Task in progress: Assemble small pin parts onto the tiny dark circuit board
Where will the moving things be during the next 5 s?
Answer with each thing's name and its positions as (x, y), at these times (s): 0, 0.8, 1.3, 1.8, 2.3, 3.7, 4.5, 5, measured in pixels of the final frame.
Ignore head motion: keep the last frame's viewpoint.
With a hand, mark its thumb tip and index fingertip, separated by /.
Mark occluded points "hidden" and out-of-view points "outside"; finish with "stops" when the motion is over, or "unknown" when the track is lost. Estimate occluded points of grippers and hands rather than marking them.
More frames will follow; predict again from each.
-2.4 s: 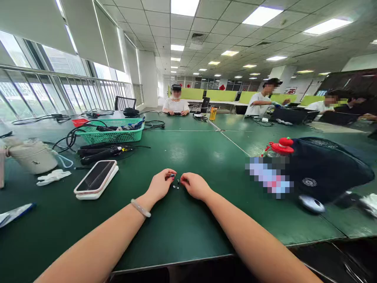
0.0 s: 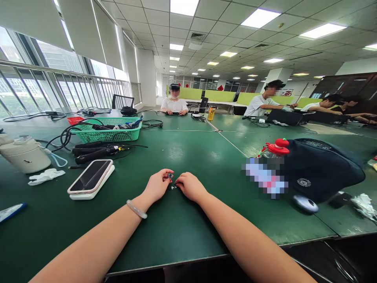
left hand: (169, 179)/(173, 173) (174, 183)/(176, 175) (176, 182)/(178, 175) (177, 184)/(180, 174) (175, 184)/(180, 173) (178, 184)/(181, 169) stops
right hand: (177, 184)/(175, 185) (180, 177)/(176, 177) (178, 177)/(177, 177) (178, 178)/(176, 180) (177, 179)/(176, 180) (177, 179)/(177, 182) (177, 179)/(178, 184) (176, 180)/(178, 186)

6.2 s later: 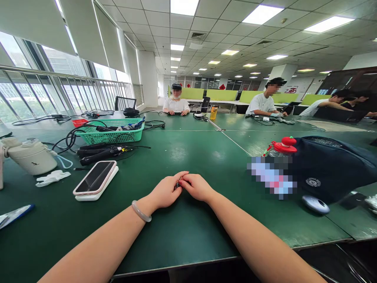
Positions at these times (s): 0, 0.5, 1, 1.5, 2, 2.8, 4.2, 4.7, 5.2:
tiny dark circuit board: (177, 185) (177, 185) (171, 179) (173, 178) (170, 174) (175, 178) (174, 181) (177, 183) (178, 184)
left hand: (180, 188)/(189, 172) (179, 187)/(187, 172) (174, 180)/(181, 175) (179, 180)/(181, 176) (172, 175)/(176, 171) (178, 179)/(181, 177) (177, 184)/(179, 179) (177, 186)/(181, 183) (180, 187)/(181, 186)
right hand: (180, 182)/(181, 188) (180, 182)/(181, 188) (180, 187)/(180, 182) (180, 190)/(181, 191) (186, 185)/(183, 187) (186, 188)/(185, 187) (184, 183)/(185, 185) (185, 185)/(185, 187) (180, 184)/(178, 186)

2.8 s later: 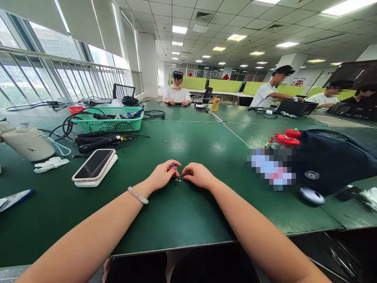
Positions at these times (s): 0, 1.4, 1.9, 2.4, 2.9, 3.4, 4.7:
left hand: (177, 169)/(180, 167) (176, 173)/(178, 169) (176, 176)/(179, 173) (179, 176)/(180, 175) (179, 177)/(179, 175) (180, 178)/(179, 174) (176, 171)/(177, 169)
right hand: (184, 178)/(183, 177) (183, 173)/(183, 175) (183, 175)/(183, 177) (179, 174)/(177, 175) (180, 174)/(178, 175) (181, 174)/(179, 175) (178, 170)/(177, 170)

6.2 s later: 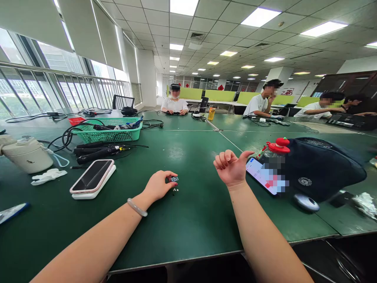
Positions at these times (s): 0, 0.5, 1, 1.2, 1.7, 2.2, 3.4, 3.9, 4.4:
right hand: (250, 147)/(227, 161) (177, 180)/(177, 181) (176, 189)/(176, 186) (176, 190)/(176, 189) (182, 186)/(181, 189) (180, 179)/(179, 181) (175, 195)/(173, 191) (176, 185)/(174, 187) (179, 179)/(177, 180)

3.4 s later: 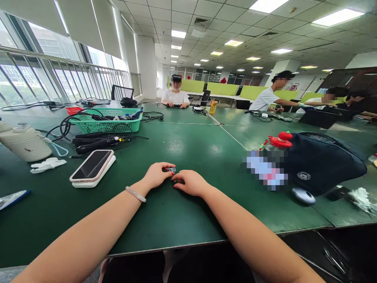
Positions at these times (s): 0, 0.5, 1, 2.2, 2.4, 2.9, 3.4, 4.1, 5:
left hand: (173, 173)/(175, 168) (173, 172)/(174, 165) (177, 173)/(178, 168) (177, 171)/(178, 167) (178, 172)/(178, 167) (175, 171)/(175, 164) (176, 172)/(175, 165) (176, 176)/(177, 169) (178, 178)/(179, 173)
right hand: (174, 186)/(172, 182) (176, 176)/(173, 178) (178, 170)/(176, 172) (178, 170)/(176, 170) (178, 171)/(175, 169) (176, 184)/(178, 181) (177, 178)/(177, 180) (184, 178)/(184, 179) (179, 171)/(178, 174)

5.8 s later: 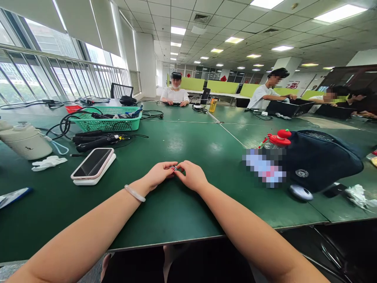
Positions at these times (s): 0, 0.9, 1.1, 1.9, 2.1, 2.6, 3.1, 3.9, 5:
tiny dark circuit board: (174, 168) hidden hidden hidden hidden (157, 161) (174, 166) (168, 164) (175, 168)
left hand: (178, 170)/(180, 164) (132, 162)/(135, 159) (131, 162)/(135, 161) (133, 156)/(131, 155) (135, 157)/(133, 156) (160, 163)/(160, 163) (178, 168)/(174, 170) (171, 165)/(173, 162) (176, 172)/(180, 165)
right hand: (175, 171)/(177, 170) (183, 166)/(182, 170) (183, 167)/(181, 171) (182, 169)/(181, 172) (182, 169)/(180, 172) (180, 172)/(179, 173) (178, 176)/(177, 167) (179, 171)/(178, 174) (179, 167)/(179, 169)

